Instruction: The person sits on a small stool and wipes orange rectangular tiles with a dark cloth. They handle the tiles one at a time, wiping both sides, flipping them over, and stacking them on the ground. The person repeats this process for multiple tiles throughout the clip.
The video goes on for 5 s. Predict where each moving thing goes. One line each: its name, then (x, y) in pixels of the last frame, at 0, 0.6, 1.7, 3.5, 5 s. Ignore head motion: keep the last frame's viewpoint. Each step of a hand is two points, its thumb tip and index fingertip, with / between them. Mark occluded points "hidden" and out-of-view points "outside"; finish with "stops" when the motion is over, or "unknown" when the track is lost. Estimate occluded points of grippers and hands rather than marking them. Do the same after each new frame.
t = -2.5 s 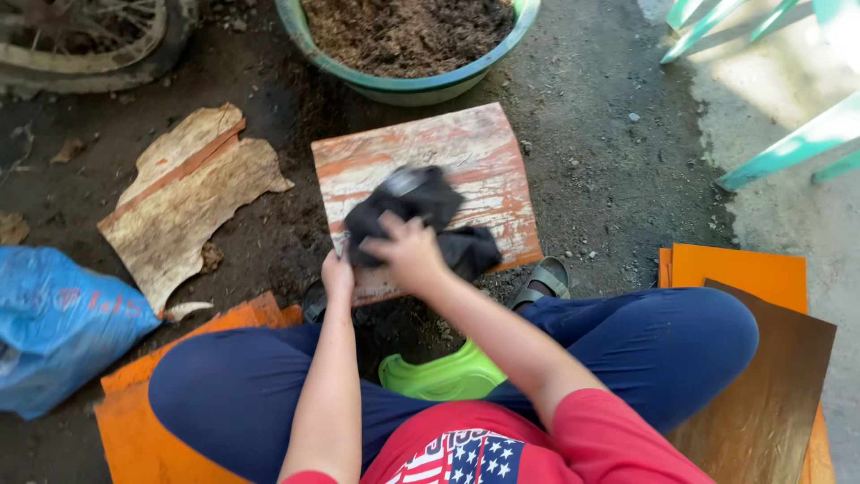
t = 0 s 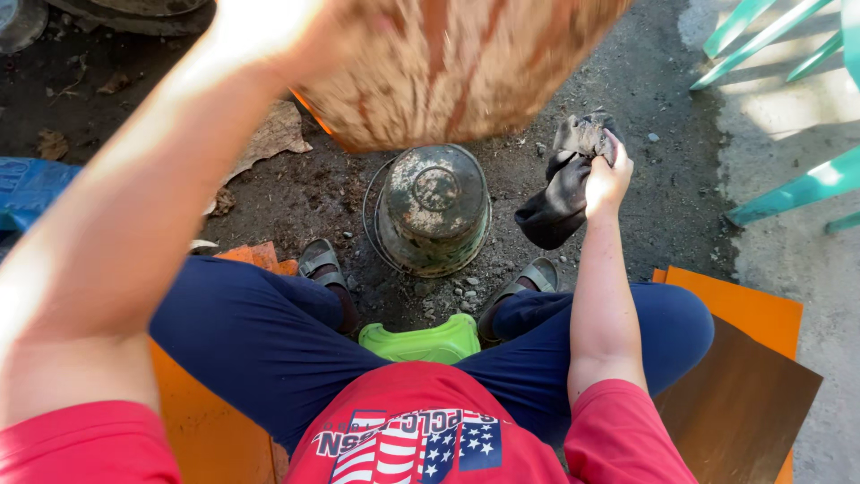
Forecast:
dark cloth: (570, 181) (594, 172) (446, 180) (465, 169) hidden
orange tile with worn whitish back: (450, 54) (453, 128) (427, 180) (437, 196) (541, 140)
left hand: (372, 33)/(367, 20) (381, 135)/(392, 129) (373, 248)/(364, 250) (359, 226)/(368, 220) (383, 140)/(406, 130)
right hand: (599, 161)/(603, 132) (627, 153)/(639, 123) (464, 164)/(448, 124) (440, 201)/(432, 193) (687, 291)/(668, 261)

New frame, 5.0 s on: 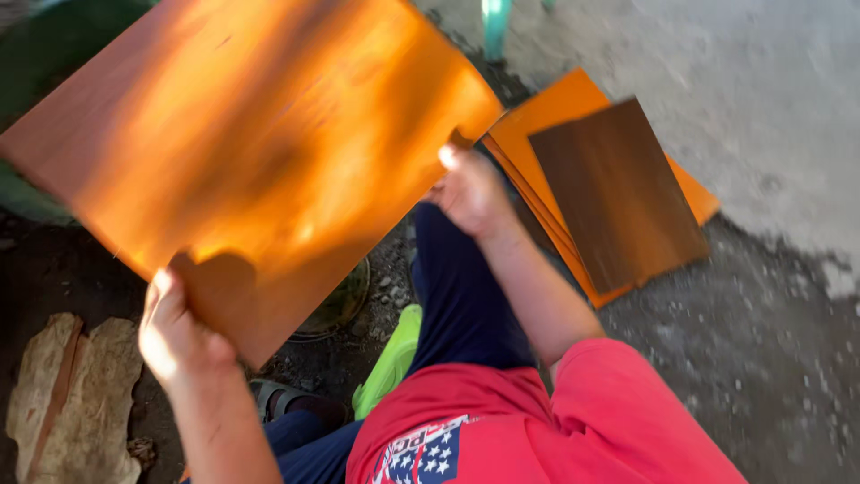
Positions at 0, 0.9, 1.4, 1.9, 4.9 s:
dark cloth: hidden (252, 249) (252, 249) (268, 229) (204, 100)
orange tile with worn whitish back: (262, 155) (590, 165) hidden hidden hidden
glossy orange tile: outside outside outside outside (274, 246)
left hand: (161, 266)/(174, 241) (14, 429)/(2, 411) outside outside (238, 341)/(231, 346)
right hand: (453, 146)/(428, 140) (615, 193)/(604, 188) (324, 135)/(311, 112) (253, 291)/(219, 256) outside

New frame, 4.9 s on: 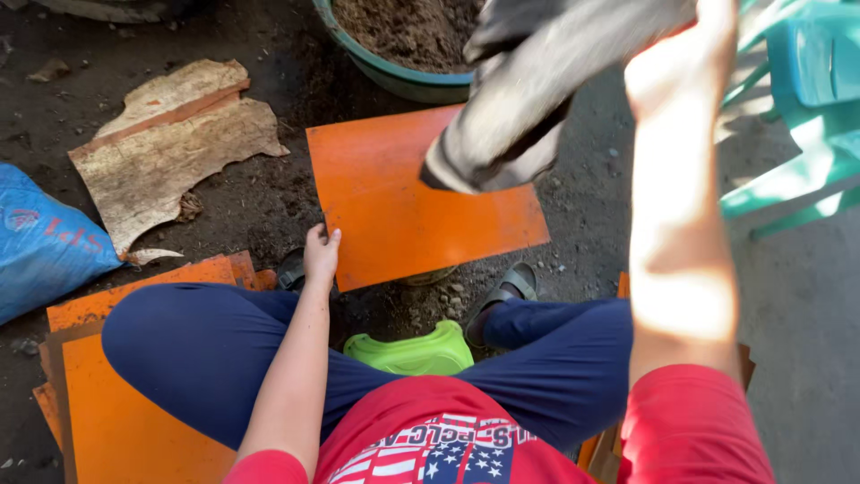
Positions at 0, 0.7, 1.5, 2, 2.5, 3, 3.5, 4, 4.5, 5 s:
dark cloth: (537, 83) (422, 161) (268, 38) (239, 68) (263, 92) (204, 102) (268, 105) (304, 93) (365, 189) (385, 200)
left hand: (334, 226)/(323, 223) (339, 202)/(335, 206) (185, 86)/(137, 56) (226, 103)/(156, 18) (201, 105)/(190, 84) (175, 36)/(213, 39) (120, 111)/(119, 121) (242, 86)/(275, 85) (351, 132)/(375, 148) (341, 183)/(326, 171)
right hand: (694, 6)/outside (456, 188)/(475, 141) outside outside outside (299, 157)/(291, 70) (343, 60)/(328, 58) (353, 92)/(339, 83) (371, 196)/(363, 171) (394, 183)/(396, 177)

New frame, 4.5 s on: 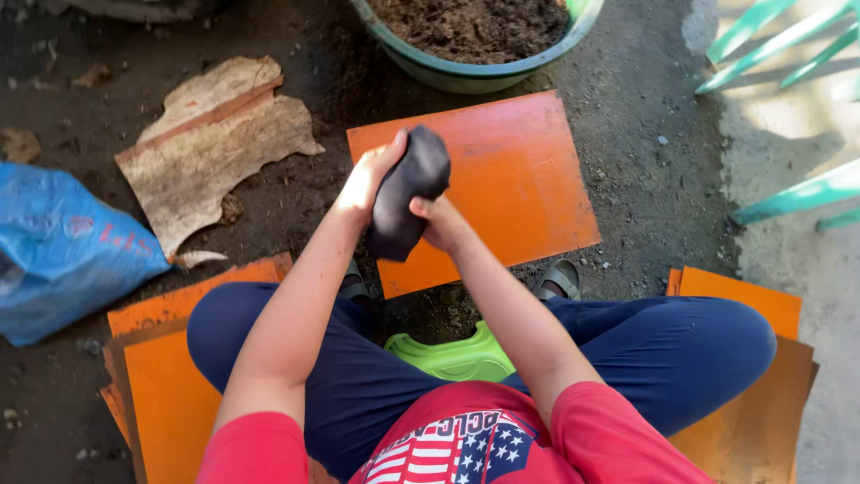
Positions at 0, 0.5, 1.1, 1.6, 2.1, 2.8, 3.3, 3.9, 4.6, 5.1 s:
dark cloth: (407, 192) (428, 203) (398, 210) (416, 232) (622, 147) (623, 219) (426, 175) (627, 140) (424, 138) (624, 169)
glossy orange tile: (473, 192) (473, 192) (473, 192) (463, 191) (455, 192) (455, 190) (460, 196) (460, 205) (456, 208) (455, 211)
left hand: (395, 136)/(418, 150) (381, 185)/(364, 172) (380, 217)/(364, 191) (372, 240)/(379, 235) (368, 233)/(371, 229) (364, 231)/(366, 226) (355, 212)/(364, 211) (354, 224)/(362, 228) (358, 227)/(355, 236) (352, 229)/(353, 243)
right hand: (415, 201)/(403, 172) (438, 186)/(439, 178) (400, 232)/(413, 189) (404, 256)/(396, 249) (616, 164)/(616, 153) (625, 219)/(628, 208) (430, 204)/(416, 187) (602, 118)/(614, 119) (404, 168)/(394, 157) (623, 140)/(629, 140)

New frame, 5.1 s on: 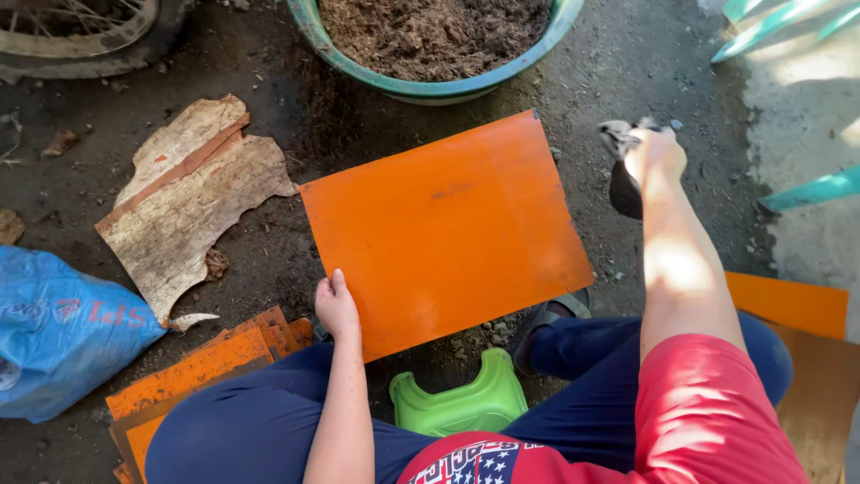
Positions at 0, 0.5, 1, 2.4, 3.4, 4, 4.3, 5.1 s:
dark cloth: (629, 164) (559, 139) (559, 131) (590, 124) (435, 263) (417, 258) (491, 164) (613, 207)
glossy orange tile: (445, 233) (446, 237) (444, 235) (459, 226) (456, 207) (450, 209) (442, 220) (458, 205)
left hand: (337, 270)/(341, 282) (338, 265)/(326, 264) (339, 264)/(330, 263) (338, 250)/(342, 247) (318, 267)/(346, 244) (358, 271)/(367, 260) (356, 286)/(365, 274) (462, 322)/(470, 323)
right hand: (624, 133)/(633, 130) (533, 141)/(533, 137) (555, 120)/(561, 122) (569, 133)/(567, 115) (443, 312)/(421, 307) (402, 293)/(389, 283) (465, 192)/(450, 179) (624, 196)/(632, 162)

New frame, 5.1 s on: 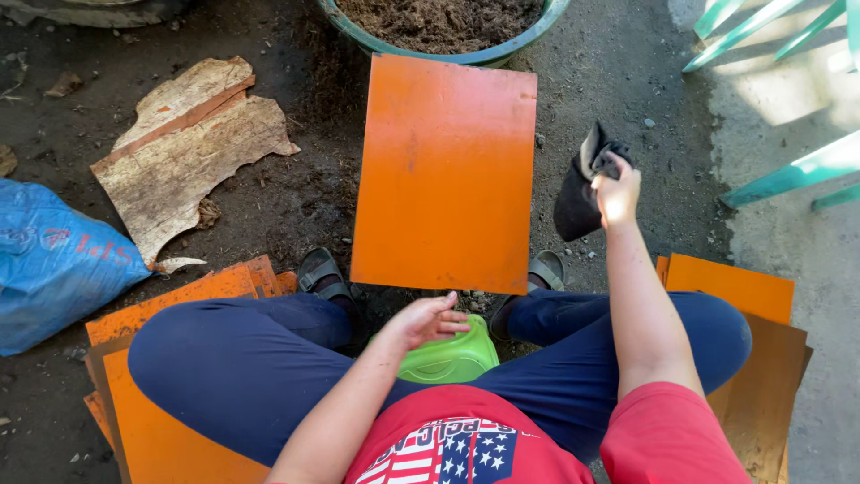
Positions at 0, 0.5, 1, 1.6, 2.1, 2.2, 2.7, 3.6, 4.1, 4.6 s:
dark cloth: (587, 186) (475, 209) (528, 127) (517, 112) (465, 191) (478, 160) (453, 83) (469, 175) (563, 221) (468, 186)
glossy orange tile: (446, 175) (450, 175) (450, 187) (447, 192) (449, 191) (451, 190) (427, 191) (426, 163) stops
left hand: (443, 284)/(450, 289) (420, 230)/(410, 202) (421, 251)/(413, 224) (421, 260)/(411, 231) (423, 254)/(412, 228) (424, 256)/(413, 228) (427, 259)/(413, 232) (372, 234)/(383, 227) (372, 236)/(382, 235) (360, 234)/(369, 228)
right hand: (597, 176)/(605, 145) (453, 237)/(440, 214) (502, 152)/(491, 128) (488, 143)/(477, 118) (451, 233)/(436, 211) (462, 197)/(447, 176) (424, 107)/(419, 100) (479, 219)/(473, 195) (539, 237)/(535, 215) (474, 216)/(462, 194)

